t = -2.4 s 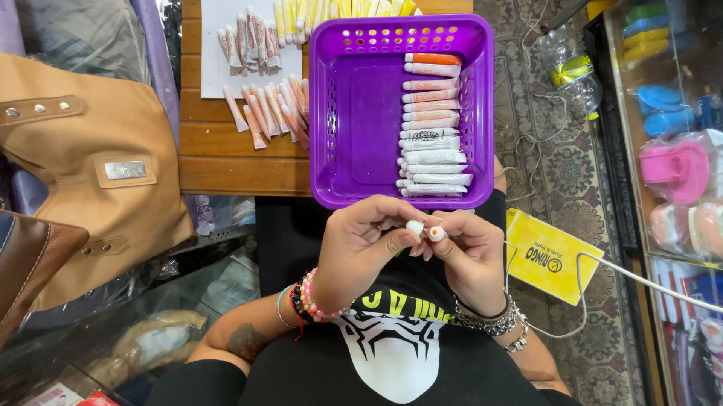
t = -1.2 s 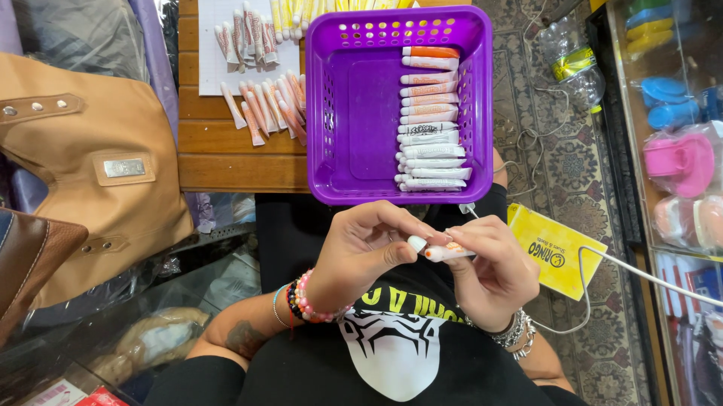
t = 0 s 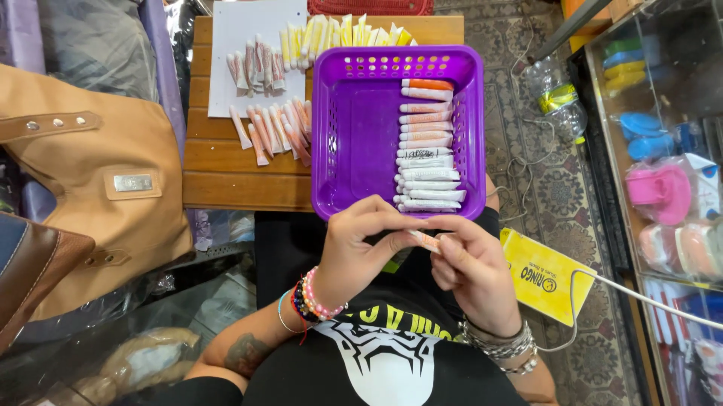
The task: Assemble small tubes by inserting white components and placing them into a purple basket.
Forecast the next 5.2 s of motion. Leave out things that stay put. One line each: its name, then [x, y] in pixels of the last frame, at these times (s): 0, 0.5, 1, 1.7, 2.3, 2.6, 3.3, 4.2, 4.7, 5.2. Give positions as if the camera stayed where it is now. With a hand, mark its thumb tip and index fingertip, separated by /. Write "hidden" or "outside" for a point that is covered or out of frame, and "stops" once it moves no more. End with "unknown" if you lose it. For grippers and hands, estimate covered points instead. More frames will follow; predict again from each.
orange and white tube: [427, 241] [462, 240] [421, 94] stops
pale peach tube: [239, 129] [239, 129] [239, 129] [239, 129] [281, 152] [374, 207] [446, 255] [463, 252] [459, 265] [459, 281]
small white cap: [411, 233] hidden hidden [396, 96] stops
small white cap: [233, 109] [233, 109] [233, 109] [233, 109] [276, 129] [373, 195] [440, 252] [441, 245] [444, 266] [444, 283]
left hand: [417, 233]/[424, 220] [446, 218]/[471, 216] [400, 96]/[403, 84] [233, 130]/[233, 142] [282, 164]/[283, 168] [374, 215]/[364, 220] [419, 238]/[433, 241] [439, 251]/[443, 239] [445, 272]/[446, 256] [444, 292]/[447, 273]
right hand: [443, 243]/[427, 224] [465, 232]/[438, 212] [482, 223]/[470, 226] [403, 234]/[393, 239] [386, 229]/[373, 228] [374, 214]/[366, 207] [440, 251]/[421, 259] [458, 251]/[446, 243] [454, 260]/[447, 259] [455, 280]/[449, 275]

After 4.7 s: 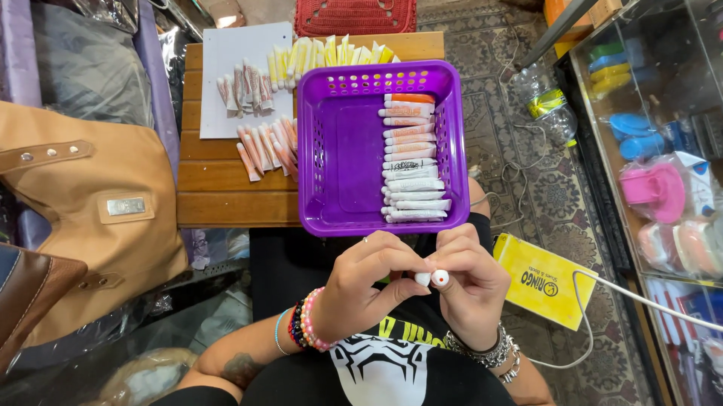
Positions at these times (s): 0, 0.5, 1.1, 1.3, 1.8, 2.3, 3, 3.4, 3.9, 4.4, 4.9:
pale peach tube: [439, 276] [440, 293] [441, 304] [441, 306] [443, 314] [443, 330] [436, 298] [437, 310] [432, 313] stops
small white cap: [423, 279] [422, 295] [421, 307] [421, 310] [424, 320] [427, 339] [405, 309] stops
left hand: [427, 284]/[426, 268] [425, 304]/[428, 285] [425, 315]/[427, 298] [425, 320]/[432, 298] [426, 334]/[432, 309] [428, 347]/[435, 328] [404, 316]/[416, 297] [408, 316]/[416, 305] [403, 321]/[414, 305] stops
right hand: [435, 272]/[430, 271] [436, 291]/[432, 287] [429, 302]/[431, 297] [431, 303]/[434, 300] [432, 313]/[433, 308] [428, 327]/[432, 321] [429, 289]/[421, 272] [434, 301]/[425, 283] [429, 302]/[422, 289] [437, 298]/[423, 289] [433, 305]/[419, 295]

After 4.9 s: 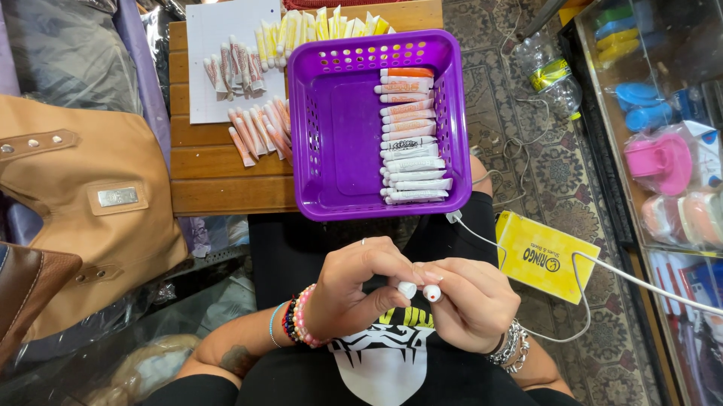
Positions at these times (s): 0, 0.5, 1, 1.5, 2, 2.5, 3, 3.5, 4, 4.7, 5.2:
pale peach tube: [430, 291] [432, 299] [433, 297] [434, 227] [436, 229] [422, 226] [429, 229] [405, 233] [370, 229] [338, 232] [228, 165]
small white cap: [407, 290] [410, 301] [411, 299] [385, 242] [394, 232] [392, 222] [399, 230] [380, 215] [351, 222] [310, 227] [258, 205]
left hand: [406, 299]/[414, 282] [412, 314]/[419, 290] [415, 310]/[425, 288] [385, 243]/[392, 238] [393, 232]/[401, 230] [389, 226]/[397, 220] [396, 231]/[403, 228] [381, 218]/[382, 207] [347, 226]/[342, 218] [301, 231]/[300, 219] [212, 182]/[213, 184]
right hand: [436, 286]/[421, 276] [433, 287]/[418, 283] [430, 283]/[416, 281] [415, 243]/[418, 244] [414, 233]/[417, 244] [399, 237]/[404, 240] [403, 236]/[406, 237] [400, 242]/[400, 246] [393, 236]/[401, 223] [368, 227]/[367, 204] [391, 205]/[390, 221]

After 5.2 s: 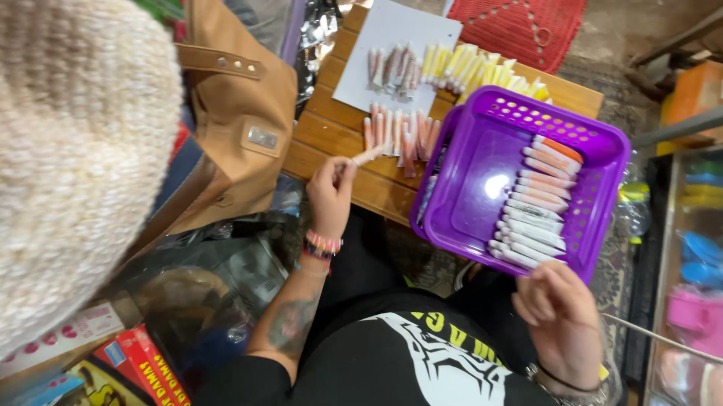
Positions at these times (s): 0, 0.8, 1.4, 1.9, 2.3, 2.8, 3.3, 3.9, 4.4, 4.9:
pale peach tube: [368, 156] [337, 137] stops
orange and white tube: [368, 134] [366, 132] [553, 246] [541, 285] [544, 264] [577, 303] [576, 310] [572, 308] stops
small white cap: [401, 210] [337, 156] stops
small white cap: [367, 122] [368, 119] [431, 174] [538, 268] [532, 254] [546, 262] [547, 270] [539, 273] [536, 278] [540, 280]
left hand: [352, 165]/[349, 166] [368, 146]/[358, 152] [525, 266]/[516, 257] [546, 265]/[556, 269] [548, 257]/[530, 248] [546, 263]/[533, 257] [546, 269]/[542, 264] [538, 272]/[533, 267] [533, 274]/[532, 271] [536, 278]/[538, 274]
right hand: [541, 272]/[535, 286] [604, 297]/[592, 303] [548, 251]/[530, 261] [527, 282]/[506, 290] [524, 270]/[525, 256] [548, 290]/[557, 280] [544, 302]/[551, 288] [543, 305]/[544, 288] [539, 307]/[539, 292] [543, 312]/[542, 295]

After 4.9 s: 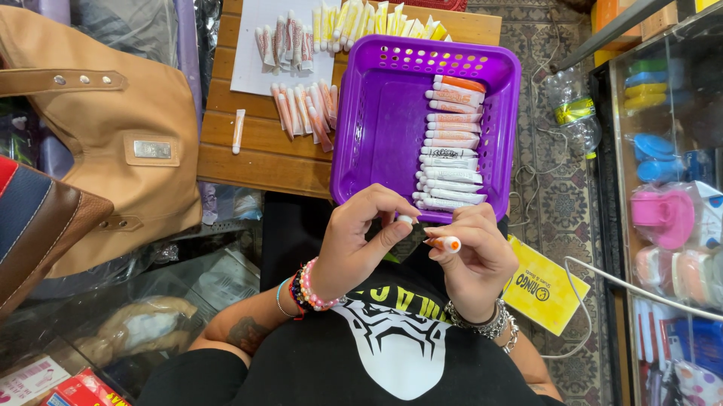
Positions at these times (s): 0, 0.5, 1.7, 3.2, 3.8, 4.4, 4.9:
orange and white tube: [446, 244] [440, 242] [429, 238] [423, 211] [447, 106] [451, 113] [451, 113]
orange and white tube: [284, 111] [284, 111] [284, 111] [284, 111] [284, 111] [275, 104] [271, 100]
small white cap: [404, 220] [406, 222] [412, 228] [397, 195] [413, 152] [427, 116] [427, 116]
left hand: [411, 219]/[416, 213] [415, 224]/[420, 213] [415, 227]/[420, 216] [398, 189]/[407, 185] [421, 103]/[424, 95] [261, 99]/[256, 104] [288, 117]/[276, 125]
right hand: [428, 250]/[432, 233] [424, 254]/[426, 233] [415, 249]/[423, 234] [444, 225]/[439, 207] [539, 198]/[535, 187] [553, 207]/[551, 198] [559, 211]/[561, 202]

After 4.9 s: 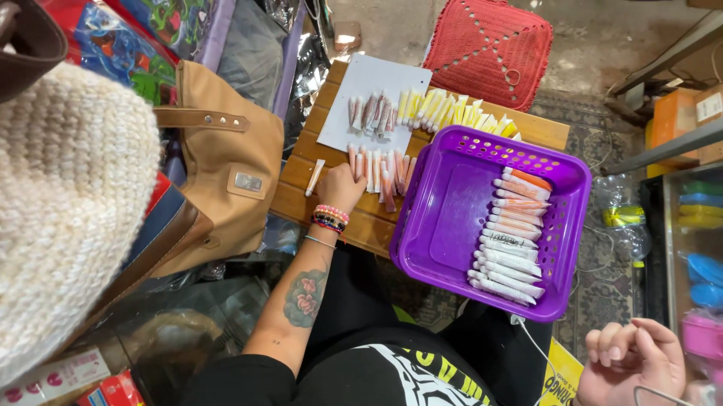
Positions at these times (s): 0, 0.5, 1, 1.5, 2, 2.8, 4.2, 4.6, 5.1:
orange and white tube: [352, 161] [451, 251] [492, 298] [509, 323] [560, 356] [558, 378] [542, 368] [541, 369] [541, 356]
small white cap: hidden [463, 233] [494, 280] [537, 310] [597, 351] [600, 378] [559, 363] [563, 366] [548, 353]
left hand: [363, 178]/[350, 182] [443, 265]/[438, 264] [472, 276]/[481, 272] [487, 313]/[469, 307] [516, 337]/[518, 329] [517, 358]/[524, 355] [501, 351]/[509, 352] [502, 351]/[510, 354] [485, 329]/[493, 333]
right hand: [634, 332]/[638, 325] [484, 285]/[469, 264] [486, 294]/[458, 289] [486, 325]/[469, 314] [529, 347]/[510, 336] [536, 371]/[516, 366] [526, 364]/[503, 367] [525, 366]/[501, 365] [544, 355]/[514, 343]

